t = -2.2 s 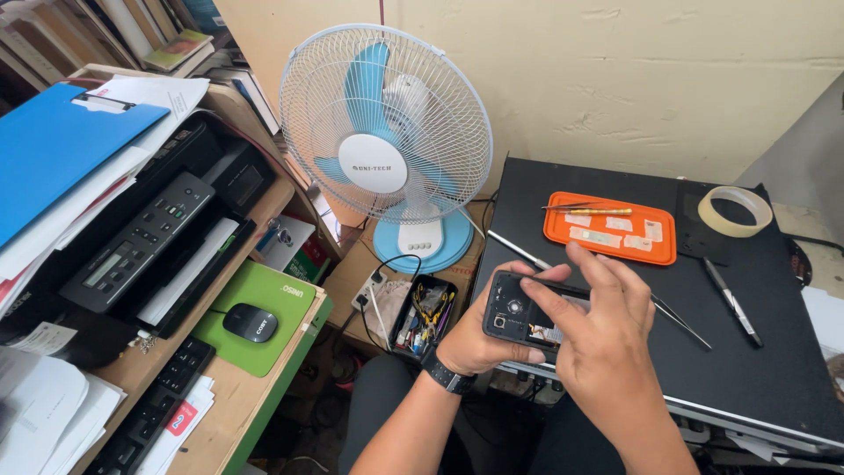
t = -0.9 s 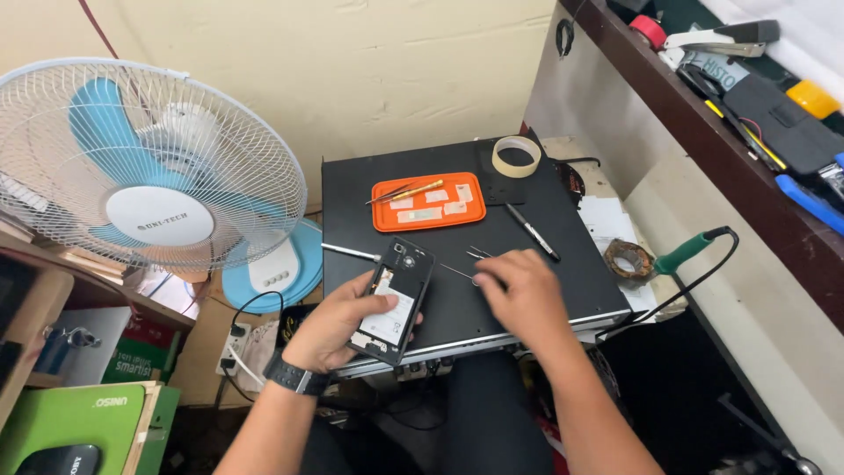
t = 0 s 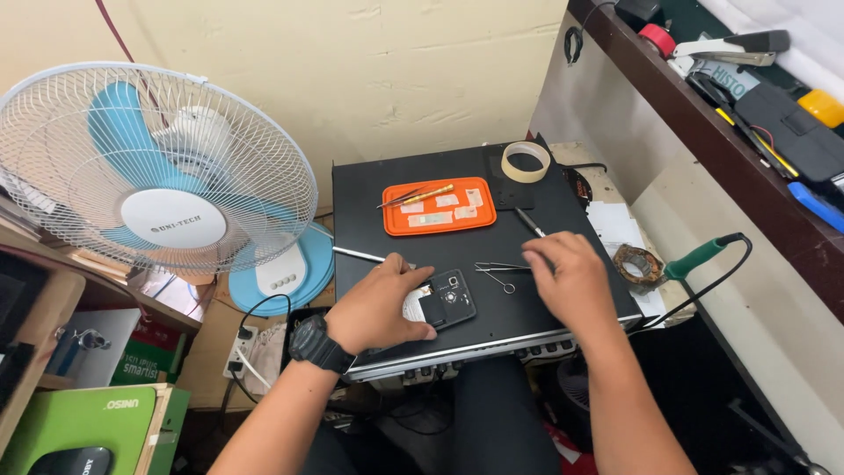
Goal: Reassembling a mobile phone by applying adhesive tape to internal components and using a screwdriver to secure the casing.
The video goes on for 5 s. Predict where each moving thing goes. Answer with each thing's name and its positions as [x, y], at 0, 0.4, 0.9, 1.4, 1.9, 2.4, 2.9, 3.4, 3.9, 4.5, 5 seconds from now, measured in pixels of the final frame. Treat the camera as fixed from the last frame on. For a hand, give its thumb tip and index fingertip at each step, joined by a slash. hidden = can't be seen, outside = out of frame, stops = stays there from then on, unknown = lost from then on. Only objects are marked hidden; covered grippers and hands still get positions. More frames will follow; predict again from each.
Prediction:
gold precision screwdriver: [427, 194] [427, 194] [427, 194] [427, 194] [427, 194] [426, 195] [440, 185] [516, 227] [498, 272] [477, 265] [484, 264]
straight metal tweezers: [504, 267] [495, 268] [485, 268] stops
left hand: [428, 332]/[427, 272] [429, 332]/[429, 261] [433, 337]/[414, 276] [430, 336]/[411, 280] [434, 335]/[414, 282] [436, 334]/[415, 283] [435, 334]/[415, 285] stops
right hand: [531, 255]/[524, 251] [513, 273]/[507, 269] [501, 297]/[466, 304] [505, 297]/[473, 307] [503, 298]/[477, 294] [450, 194]/[439, 188] [463, 179]/[470, 177] [539, 210]/[536, 199] [496, 278]/[520, 232] [477, 269]/[486, 229] [482, 271]/[489, 231]

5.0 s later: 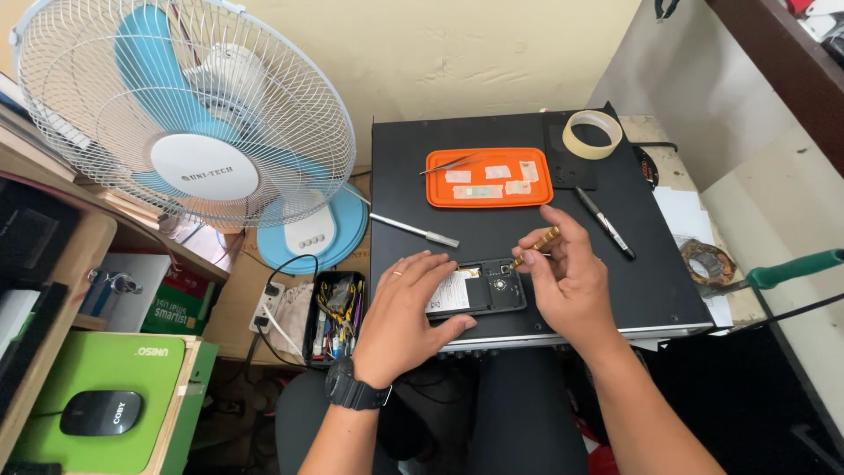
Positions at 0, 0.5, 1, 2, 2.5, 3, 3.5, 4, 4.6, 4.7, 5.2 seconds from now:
gold precision screwdriver: [535, 247] [517, 251] [518, 248] [529, 245] [543, 243] [574, 245] [538, 253] [540, 252] [533, 251] [533, 247] [577, 239]
right hand: [531, 253]/[544, 209] [496, 265]/[505, 223] [516, 252]/[506, 219] [515, 255]/[522, 213] [540, 248]/[553, 198] [569, 247]/[600, 210] [530, 255]/[544, 212] [531, 257]/[543, 214] [518, 262]/[526, 219] [528, 258]/[537, 208] [570, 236]/[596, 245]

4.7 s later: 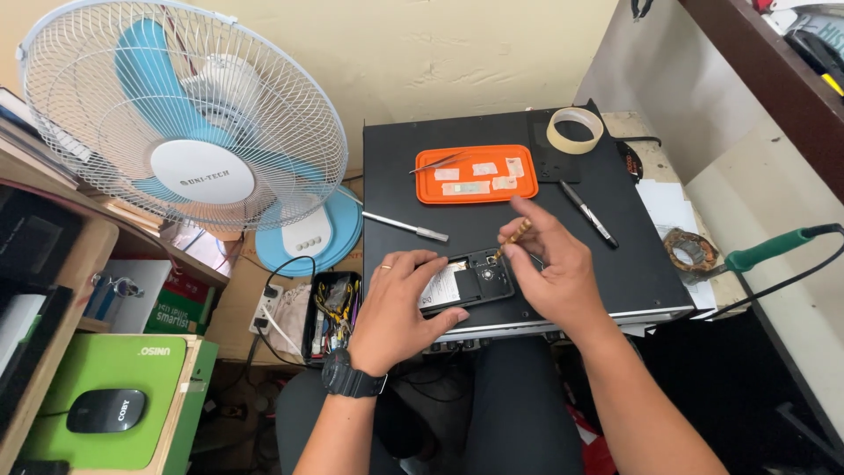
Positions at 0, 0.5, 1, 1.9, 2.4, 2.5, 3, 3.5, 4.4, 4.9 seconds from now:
gold precision screwdriver: [516, 235] [560, 227] [556, 228] [558, 214] stops
right hand: [512, 247]/[518, 198] [553, 225]/[578, 232] [554, 229]/[552, 225] [540, 244]/[538, 226] [514, 251]/[525, 230] [521, 243]/[529, 232] [512, 257]/[517, 246] [511, 260]/[511, 248] stops

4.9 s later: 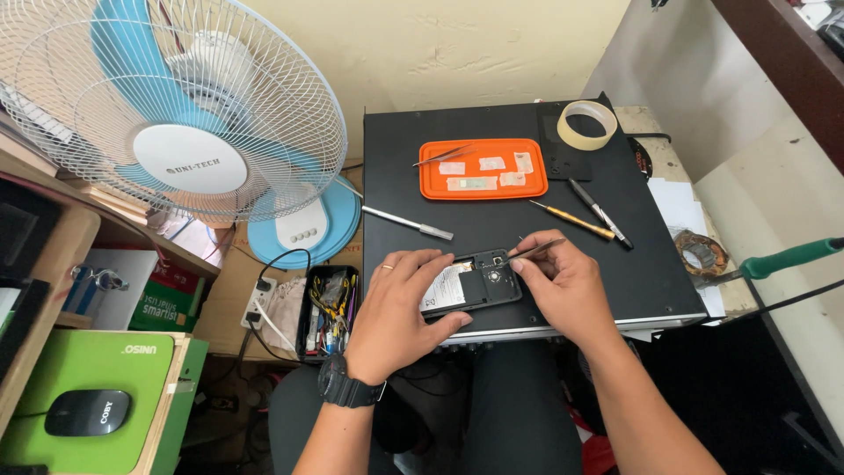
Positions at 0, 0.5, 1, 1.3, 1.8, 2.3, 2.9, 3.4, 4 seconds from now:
straight metal tweezers: [537, 249] [537, 248] [537, 247] [542, 242] [556, 152] [540, 156] [535, 186] [527, 191] [534, 177]
left hand: [462, 319]/[452, 259] [462, 318]/[451, 259] [462, 319]/[453, 259] [465, 321]/[453, 257] [474, 206]/[484, 189] [497, 185]/[503, 176] [487, 175]/[499, 163] [485, 179]/[498, 166] [499, 171]/[498, 174]
right hand: [519, 262]/[520, 250] [518, 262]/[520, 250] [519, 259]/[522, 248] [525, 254]/[530, 240] [548, 167]/[548, 153] [535, 175]/[532, 161] [522, 190]/[519, 179] [521, 192]/[515, 194] [524, 182]/[524, 174]

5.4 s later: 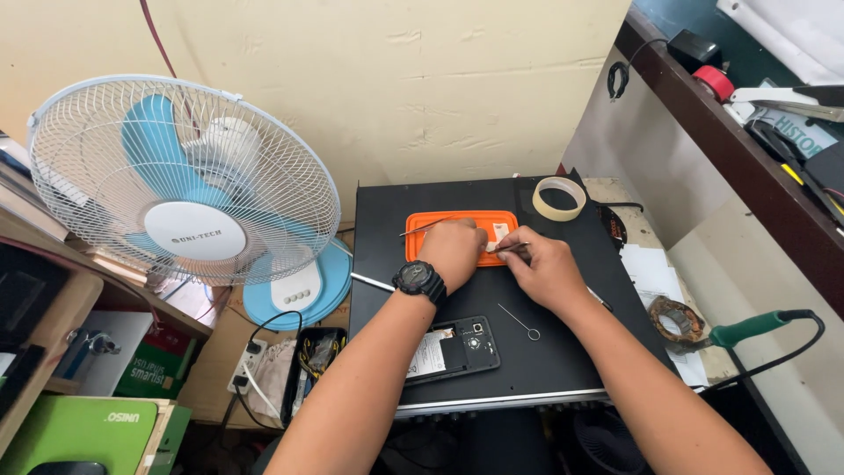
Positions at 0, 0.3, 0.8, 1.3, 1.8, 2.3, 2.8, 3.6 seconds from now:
left hand: [478, 246]/[475, 248] [477, 244]/[475, 247] [477, 246]/[477, 247] [470, 249]/[478, 248] [476, 248]/[480, 248] [477, 247]/[477, 250] [471, 248]/[473, 253] [465, 269]/[469, 271]

